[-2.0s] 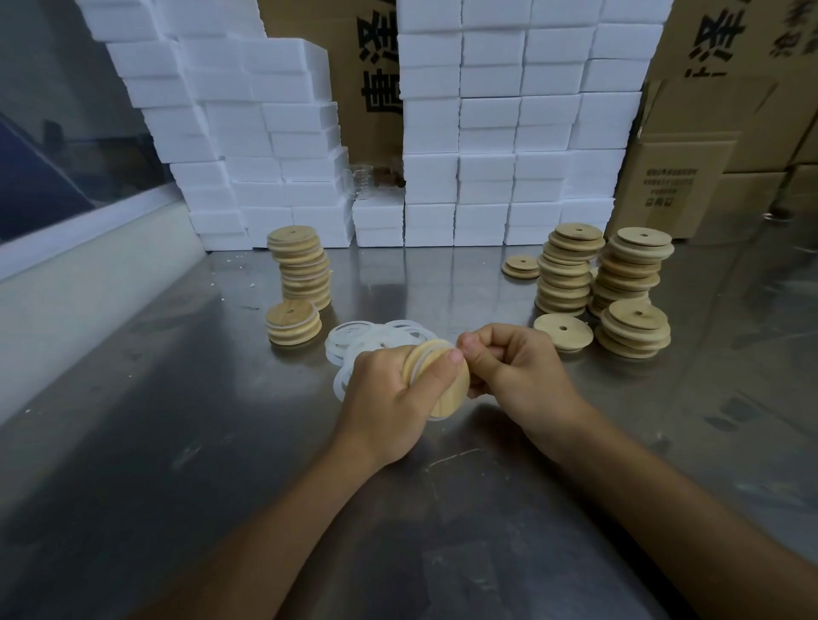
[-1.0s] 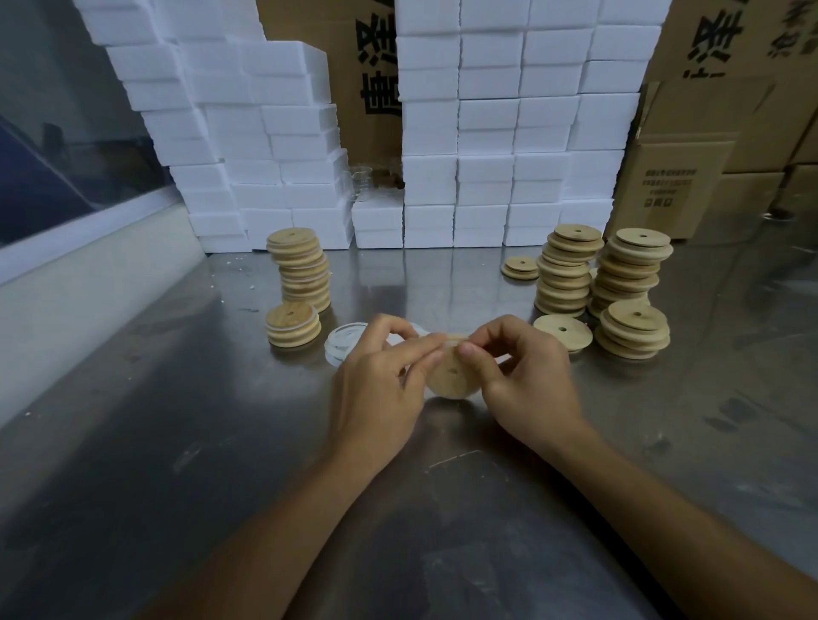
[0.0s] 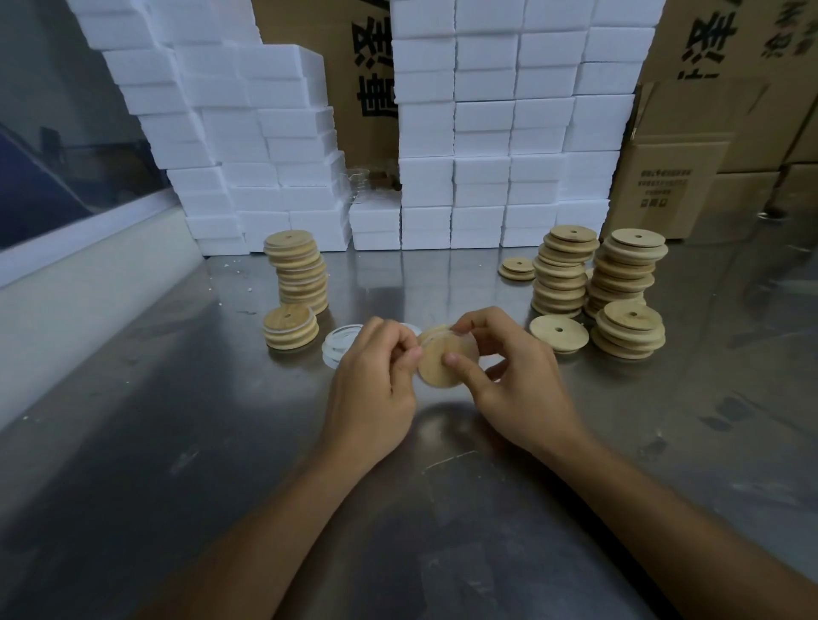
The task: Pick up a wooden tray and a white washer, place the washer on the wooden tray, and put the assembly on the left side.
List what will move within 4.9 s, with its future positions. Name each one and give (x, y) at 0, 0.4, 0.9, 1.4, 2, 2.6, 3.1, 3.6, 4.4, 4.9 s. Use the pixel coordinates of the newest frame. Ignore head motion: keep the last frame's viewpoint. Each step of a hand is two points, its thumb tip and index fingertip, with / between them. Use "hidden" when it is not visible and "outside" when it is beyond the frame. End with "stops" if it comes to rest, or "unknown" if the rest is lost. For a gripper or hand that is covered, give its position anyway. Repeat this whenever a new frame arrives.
wooden disc with white washer: (446, 357) (443, 360) (434, 353) (454, 353) (426, 339) (276, 309) (267, 318) (283, 312) stops
round wooden disc: (559, 334) (559, 334) (559, 334) (559, 334) (559, 334) (559, 334) (559, 334) (559, 334) (523, 343) (499, 333)
left hand: (412, 347)/(414, 357) (428, 344)/(422, 349) (412, 343)/(406, 349) (433, 350)/(423, 356) (394, 339)/(393, 357) (251, 325)/(253, 335) (249, 327)/(256, 339) (263, 326)/(274, 330) (399, 384)/(366, 382) (375, 356)/(381, 368)
right hand: (444, 354)/(455, 333) (457, 345)/(463, 347) (446, 351)/(461, 343) (470, 336)/(471, 335) (467, 338)/(467, 339) (466, 340)/(466, 342) (466, 342)/(464, 342) (465, 342)/(465, 343) (500, 355)/(518, 320) (496, 323)/(506, 328)

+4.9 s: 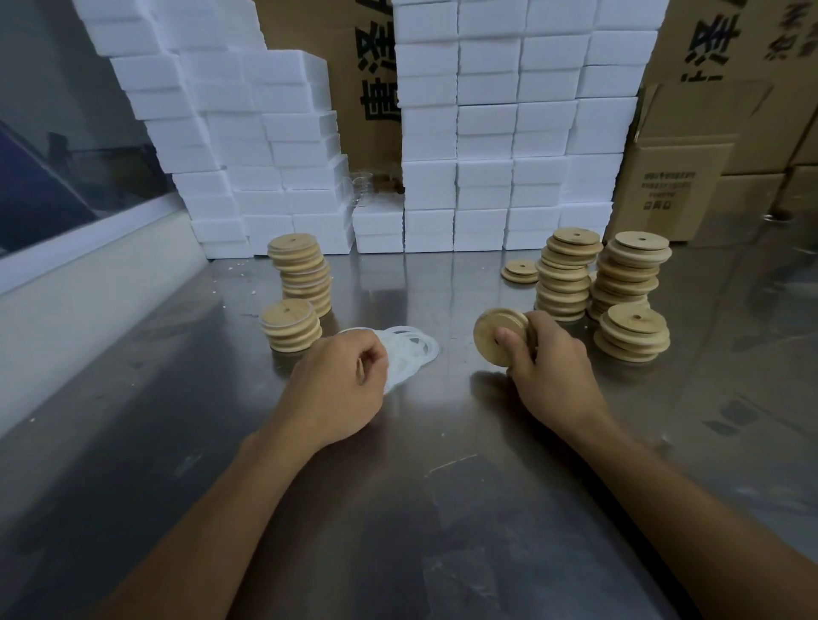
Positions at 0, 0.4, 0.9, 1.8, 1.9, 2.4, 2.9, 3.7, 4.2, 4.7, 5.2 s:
round wooden disc: (502, 336) (451, 368) (443, 378) (436, 370) (435, 370) (430, 369) (432, 369) (431, 374) (430, 384) (439, 362) (442, 367)
white ring washer: (367, 381) (435, 366) (441, 363) (436, 369) (435, 368) (430, 368) (432, 367) (431, 380) (437, 392) (442, 369) (448, 372)
left hand: (378, 359)/(384, 371) (413, 345)/(422, 356) (432, 354)/(421, 358) (408, 351)/(411, 359) (408, 349)/(410, 358) (401, 347)/(405, 356) (408, 349)/(412, 353) (445, 367)/(424, 365) (440, 360)/(417, 409) (439, 341)/(424, 385) (461, 364)/(441, 398)
right hand: (499, 326)/(509, 331) (466, 342)/(456, 340) (454, 346)/(448, 349) (455, 352)/(457, 360) (457, 351)/(458, 359) (450, 359)/(453, 365) (455, 357)/(459, 365) (459, 364)/(448, 356) (448, 359)/(445, 361) (462, 341)/(452, 351) (465, 339)/(466, 343)

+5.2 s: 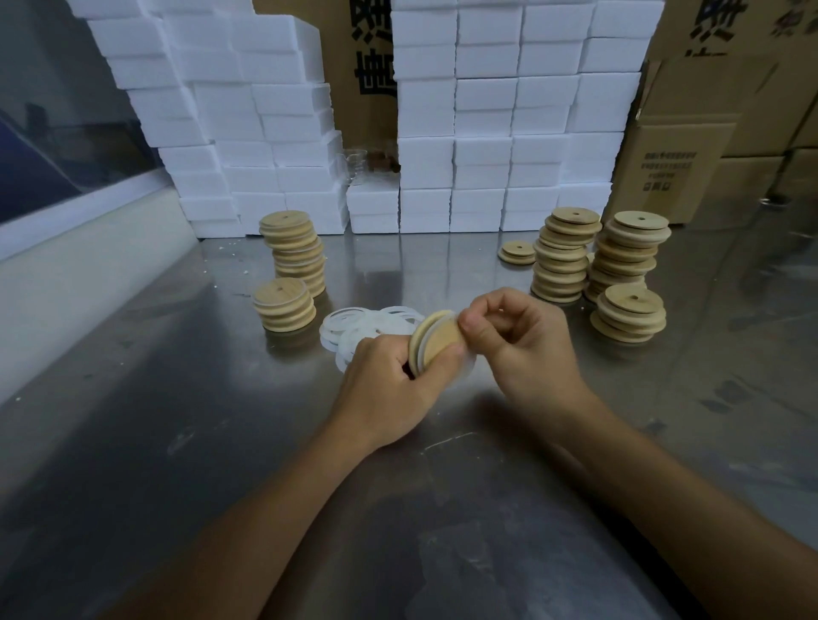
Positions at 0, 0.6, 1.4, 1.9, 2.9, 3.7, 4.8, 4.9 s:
round wooden disc: (438, 345) (435, 350) (426, 341) (432, 355) (429, 352) (444, 333) (443, 324) (441, 324)
white ring washer: (445, 350) (441, 356) (434, 348) (436, 358) (433, 356) (444, 334) (443, 327) (441, 327)
left hand: (457, 342)/(437, 377) (458, 342)/(441, 349) (446, 328)/(432, 352) (462, 358)/(436, 380) (447, 340)/(430, 364) (428, 325)/(412, 356) (421, 337)/(413, 366) (425, 336)/(414, 364)
right hand: (462, 317)/(463, 321) (457, 310)/(457, 333) (456, 309)/(429, 336) (446, 328)/(449, 334) (448, 327)/(450, 347) (456, 324)/(464, 319) (462, 321)/(470, 310) (462, 323)/(465, 308)

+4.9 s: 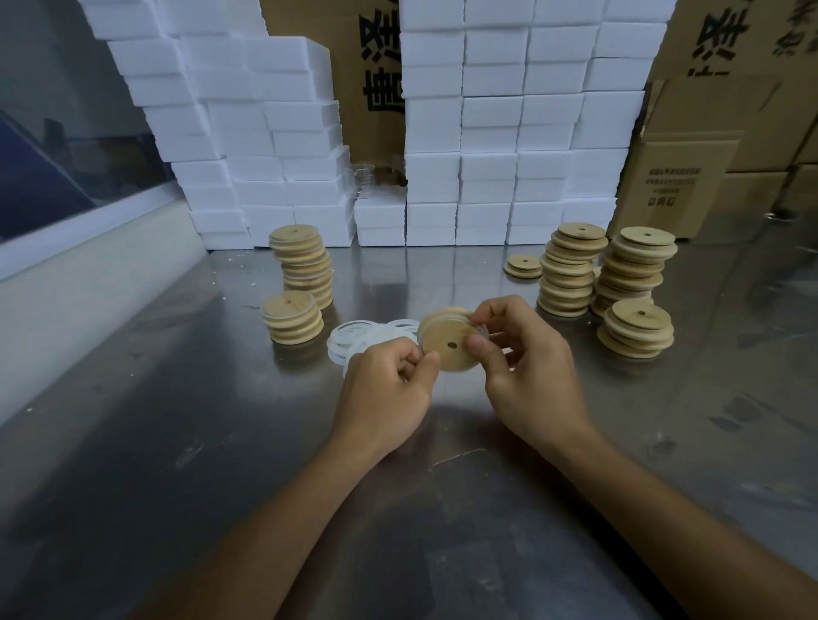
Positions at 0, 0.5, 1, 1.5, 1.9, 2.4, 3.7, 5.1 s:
round wooden disc: (450, 340) (455, 351) (295, 287) (284, 296) stops
white ring washer: (450, 343) (455, 352) (295, 289) (284, 299) stops
round wooden disc: (640, 314) (640, 314) (640, 314) (640, 314) (640, 314) hidden (538, 327) (454, 346)
white ring washer: hidden hidden (370, 373) (370, 373) (370, 373) hidden (375, 360) (461, 352)
left hand: (433, 350)/(422, 379) (421, 347)/(415, 372) (276, 305)/(290, 320) (266, 304)/(281, 315) (278, 310)/(292, 325) (399, 372)/(377, 367) (381, 355)/(384, 349) (436, 337)/(438, 346)
right hand: (470, 339)/(474, 324) (469, 339)/(469, 325) (475, 335)/(475, 335) (473, 339)/(473, 342) (473, 339)/(472, 343) (579, 332)/(609, 294) (510, 334)/(530, 307) (456, 337)/(457, 336)

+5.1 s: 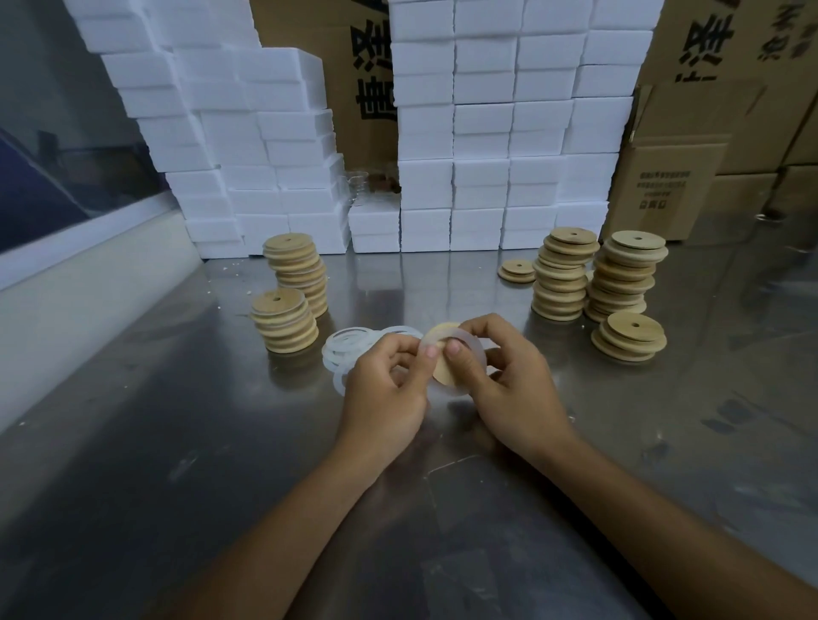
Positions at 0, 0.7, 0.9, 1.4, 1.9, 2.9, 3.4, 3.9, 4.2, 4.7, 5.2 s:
round wooden disc: (446, 354) (443, 372) (439, 371) (433, 368) (428, 368) (433, 369) (430, 371) (424, 383) (430, 370) (438, 368) (438, 366)
white ring washer: (454, 359) (442, 372) (439, 373) (433, 375) (428, 373) (433, 380) (431, 380) (430, 397) (434, 380) (437, 367) (443, 369)
left hand: (430, 344)/(432, 353) (427, 346)/(426, 351) (424, 346)/(426, 351) (416, 352)/(419, 346) (408, 359)/(405, 355) (412, 359)/(412, 353) (433, 374)/(432, 360) (451, 387)/(416, 402) (439, 357)/(426, 391) (433, 341)/(453, 394) (468, 367)/(454, 387)
right hand: (450, 344)/(450, 343) (452, 351)/(453, 353) (451, 350)/(451, 354) (448, 361)/(453, 362) (447, 360)/(450, 362) (451, 363)/(456, 362) (452, 362)/(449, 358) (447, 372)/(440, 367) (450, 348)/(449, 360) (460, 342)/(447, 352) (463, 342)/(460, 348)

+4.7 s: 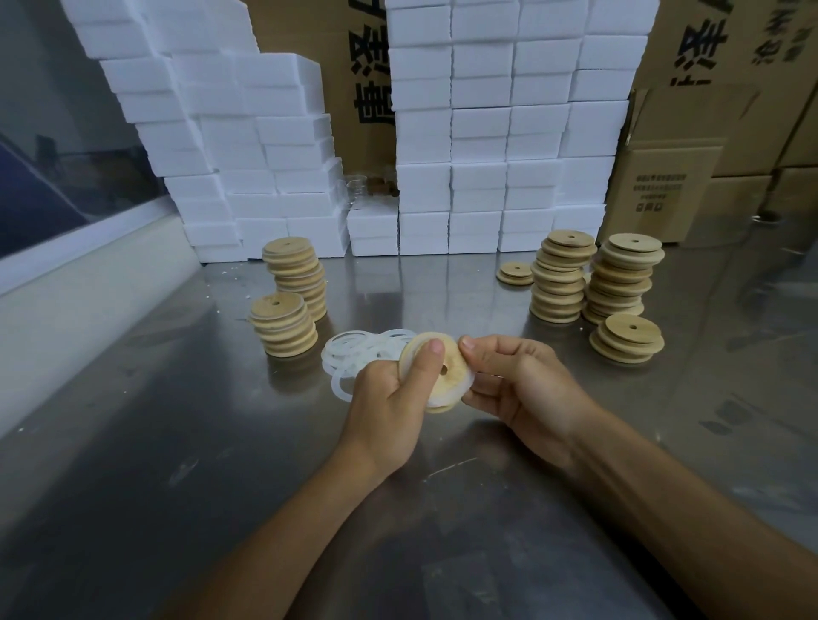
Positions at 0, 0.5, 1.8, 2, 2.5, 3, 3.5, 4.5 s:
left hand: (432, 345)/(453, 397) (467, 371)/(454, 390) (460, 364)/(440, 392) (463, 361)/(438, 404) (455, 355)/(442, 390) (455, 358)/(448, 374) (443, 347)/(450, 375) (433, 353)/(430, 348)
right hand: (459, 346)/(446, 355) (462, 345)/(459, 351) (458, 333)/(440, 362) (457, 334)/(432, 364) (457, 333)/(431, 363) (459, 344)/(456, 358) (459, 340)/(453, 369) (451, 351)/(455, 361)

